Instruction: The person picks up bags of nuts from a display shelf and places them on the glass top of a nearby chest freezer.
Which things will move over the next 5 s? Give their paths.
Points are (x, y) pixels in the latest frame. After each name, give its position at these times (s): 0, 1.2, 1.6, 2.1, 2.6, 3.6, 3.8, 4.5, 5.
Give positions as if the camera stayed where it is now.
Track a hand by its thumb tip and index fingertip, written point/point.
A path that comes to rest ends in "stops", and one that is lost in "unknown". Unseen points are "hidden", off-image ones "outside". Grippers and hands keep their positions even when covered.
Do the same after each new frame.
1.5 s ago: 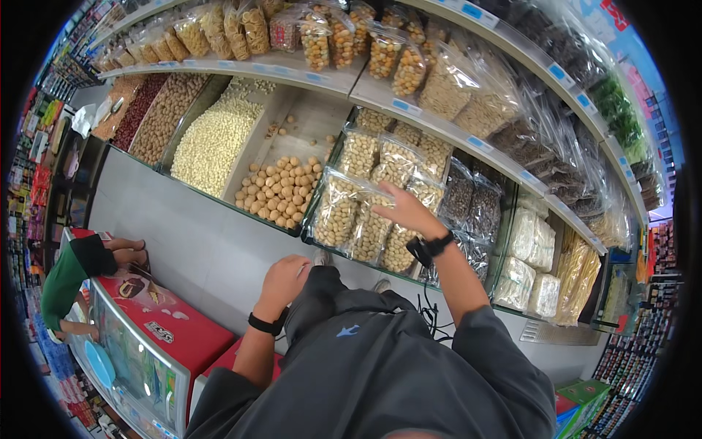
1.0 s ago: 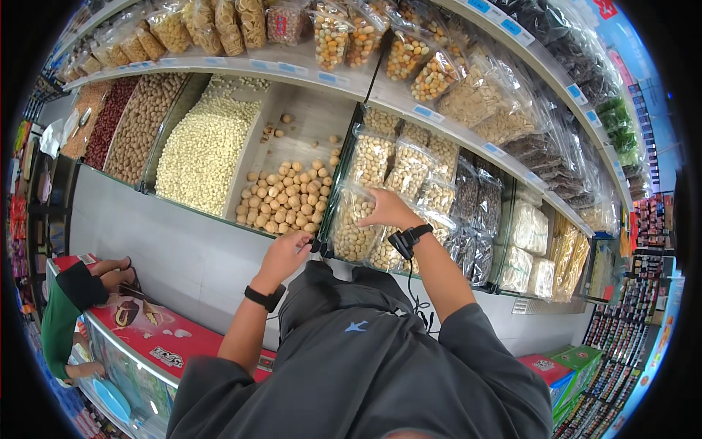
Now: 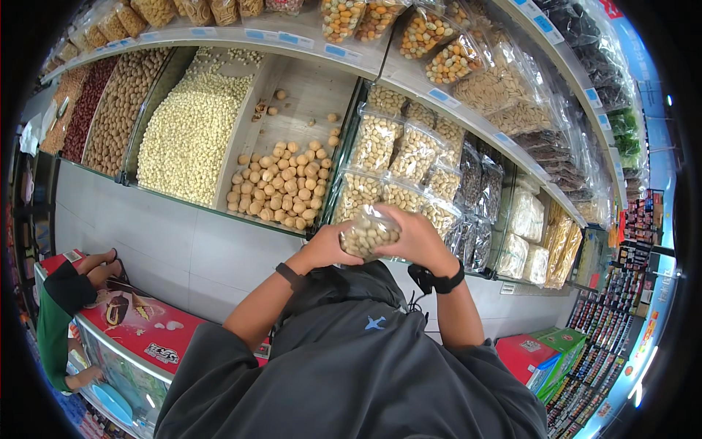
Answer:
clear bag of pistachios: (369, 233) (322, 200) (375, 219) (270, 209) (263, 202) (403, 271) (439, 283) (485, 348) (516, 349)
clear bag of pistachios: (399, 200) (424, 224) (396, 240) (313, 219) (304, 212) (396, 282) (427, 293) (461, 357) (499, 360)
clear bag of pistachios: (438, 218) hidden hidden (420, 229) (401, 216) (465, 380) (438, 389) (400, 404) (432, 398)
left hand: (360, 264)/(363, 233) (299, 208)/(317, 193) (348, 222)/(374, 202) (253, 206)/(291, 205) (241, 196)/(277, 193) (396, 255)/(402, 257) (441, 271)/(438, 274) (492, 343)/(477, 344) (524, 345)/(510, 346)
right hand: (381, 249)/(381, 214) (447, 232)/(453, 205) (407, 210)/(402, 184) (426, 231)/(437, 227) (405, 242)/(423, 221) (467, 393)/(474, 391) (443, 399)/(442, 400) (412, 420)/(408, 413) (446, 413)/(443, 406)

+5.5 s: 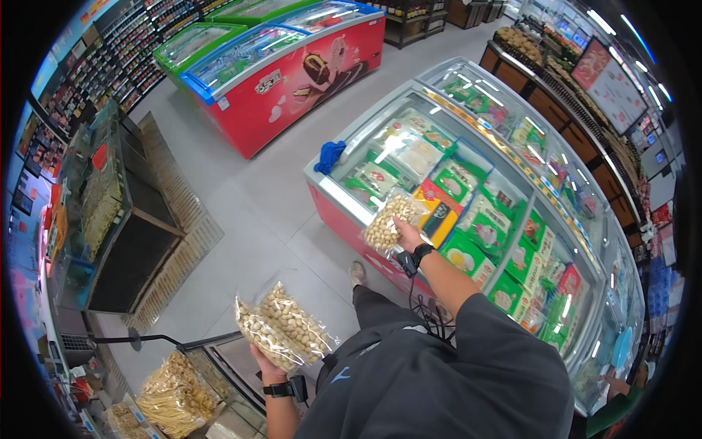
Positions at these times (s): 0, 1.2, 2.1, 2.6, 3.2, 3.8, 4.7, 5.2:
clear bag of pistachios: (267, 338) (334, 172) (351, 157) (362, 169) (362, 169) (362, 169) hidden hidden
clear bag of pistachios: (296, 319) (356, 156) (392, 190) (415, 194) (415, 209) (412, 211) (412, 211) hidden
clear bag of pistachios: (393, 222) (373, 199) (373, 199) (373, 199) (373, 199) (373, 199) (373, 199) hidden
left hand: (249, 344)/(268, 321) (321, 156)/(336, 165) (345, 145)/(354, 156) (399, 203)/(397, 209) (337, 166)/(340, 171) (315, 164)/(317, 170) (408, 306)/(407, 308) (437, 387)/(434, 387)
right hand: (394, 217)/(391, 218) (368, 170)/(368, 176) (385, 205)/(403, 214) (406, 208)/(422, 209) (404, 224)/(421, 226) (433, 266)/(431, 266) outside outside

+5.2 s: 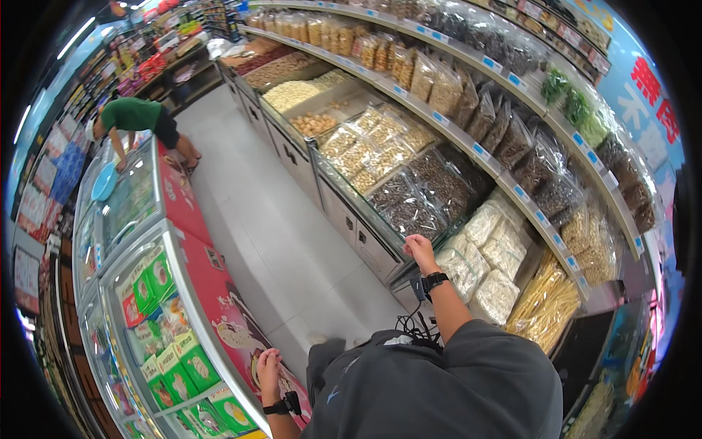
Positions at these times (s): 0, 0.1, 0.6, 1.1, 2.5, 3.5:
clear bag of pistachios: (352, 160) (352, 160) (352, 160) (352, 160) (336, 132) (315, 115)
left hand: (272, 354)/(275, 351) (271, 345)/(274, 342) (253, 272)/(258, 271) (251, 221)/(255, 221) (330, 131)/(336, 130) (312, 103)/(326, 116)
right hand: (408, 237)/(406, 240) (409, 238)/(406, 241) (393, 200)/(392, 201) (368, 178)/(368, 185) (328, 137)/(341, 142) (335, 140)/(349, 147)

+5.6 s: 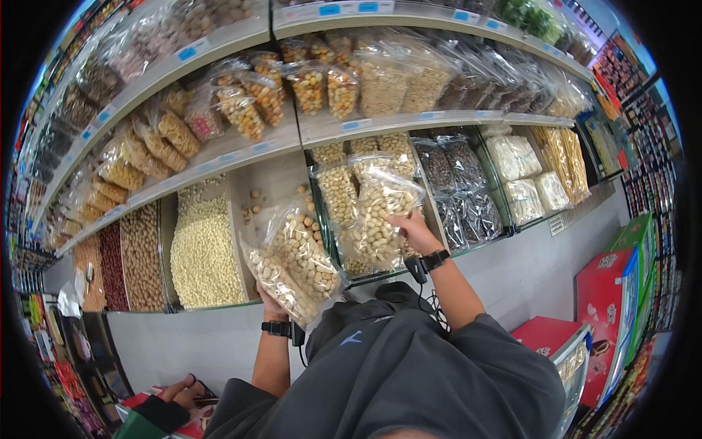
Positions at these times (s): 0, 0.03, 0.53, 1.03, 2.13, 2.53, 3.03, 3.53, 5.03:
clear bag of pistachios: (279, 285) (281, 284) (286, 285) (327, 285) (543, 316) (567, 305) (581, 304) (588, 320) (559, 387)
clear bag of pistachios: (306, 255) (309, 253) (317, 260) (365, 274) (541, 333) (566, 322) (578, 321) (582, 334) (526, 401)
clear bag of pistachios: (384, 217) (386, 218) (370, 267) (479, 282) (504, 404) (526, 390) (537, 391) (537, 386) (543, 389)
left hand: (254, 277)/(280, 262) (256, 275)/(280, 261) (274, 275)/(300, 268) (313, 269)/(341, 266) (548, 304)/(541, 315) (574, 293)/(565, 305) (588, 292)/(579, 307) (595, 310)/(586, 322) (565, 382)/(558, 385)
right hand: (391, 219)/(391, 214) (396, 217)/(392, 213) (383, 268)/(372, 249) (482, 287)/(475, 269) (503, 407)/(502, 403) (527, 389)/(519, 394) (540, 389)/(528, 399) (538, 386)/(529, 390) (526, 399)/(512, 407)

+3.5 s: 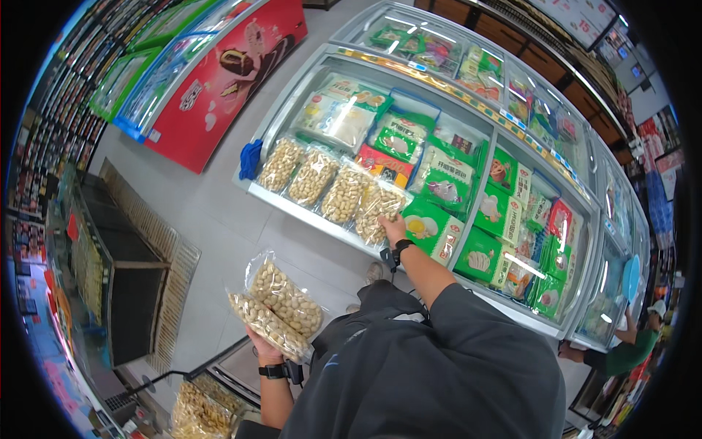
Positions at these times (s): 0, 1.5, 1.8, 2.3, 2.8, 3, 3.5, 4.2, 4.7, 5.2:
clear bag of pistachios: (269, 326) (369, 207) (428, 230) (448, 250) (447, 244) (450, 242) (450, 242) (450, 242) hidden hidden
clear bag of pistachios: (286, 296) (416, 228) (415, 228) (415, 227) (415, 227) (415, 227) (415, 227) (415, 227) hidden hidden
left hand: (243, 320)/(266, 304) (354, 203)/(365, 207) (426, 231)/(428, 236) (423, 238)/(424, 240) (336, 243)/(338, 245) (331, 259)/(332, 258) (328, 304)/(332, 296) (379, 344)/(384, 337) (444, 398)/(449, 395) (462, 433)/(464, 432)
right hand: (379, 216)/(389, 213) (413, 232)/(430, 229) (445, 237)/(447, 231) (445, 253)/(458, 251) (445, 248)/(459, 246) (459, 257)/(464, 260) (459, 330)/(457, 327) (457, 424)/(458, 420) outside outside

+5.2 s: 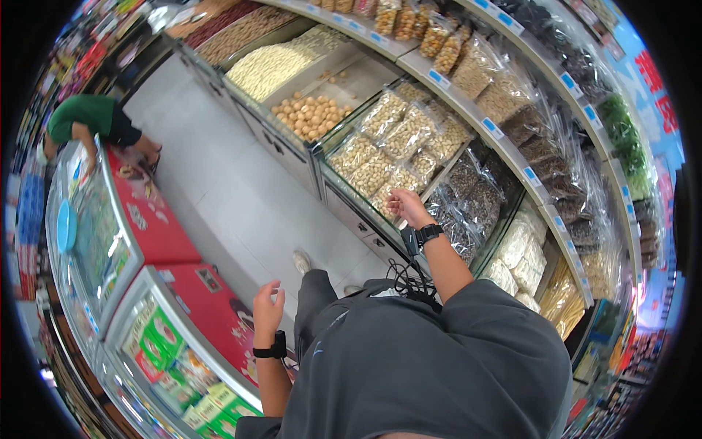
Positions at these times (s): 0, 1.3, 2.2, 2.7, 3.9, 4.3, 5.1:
clear bag of pistachios: (407, 132) (408, 138) (334, 116) (293, 110) (284, 109) hidden hidden
clear bag of pistachios: (384, 114) (384, 114) (384, 114) (386, 124) (314, 123) hidden hidden
clear bag of pistachios: (448, 139) (448, 139) (448, 139) (448, 139) (445, 153) (437, 151) (437, 153)
left hand: (282, 292)/(277, 284) (305, 165)/(308, 159) (326, 116)/(334, 122) (286, 103)/(301, 115) (273, 92)/(304, 102) unknown
right hand: (394, 190)/(391, 193) (399, 144)/(415, 157) (366, 122)/(380, 127) (373, 135)/(383, 148) (449, 175)/(442, 177) (430, 176)/(430, 182) (428, 159)/(434, 164)

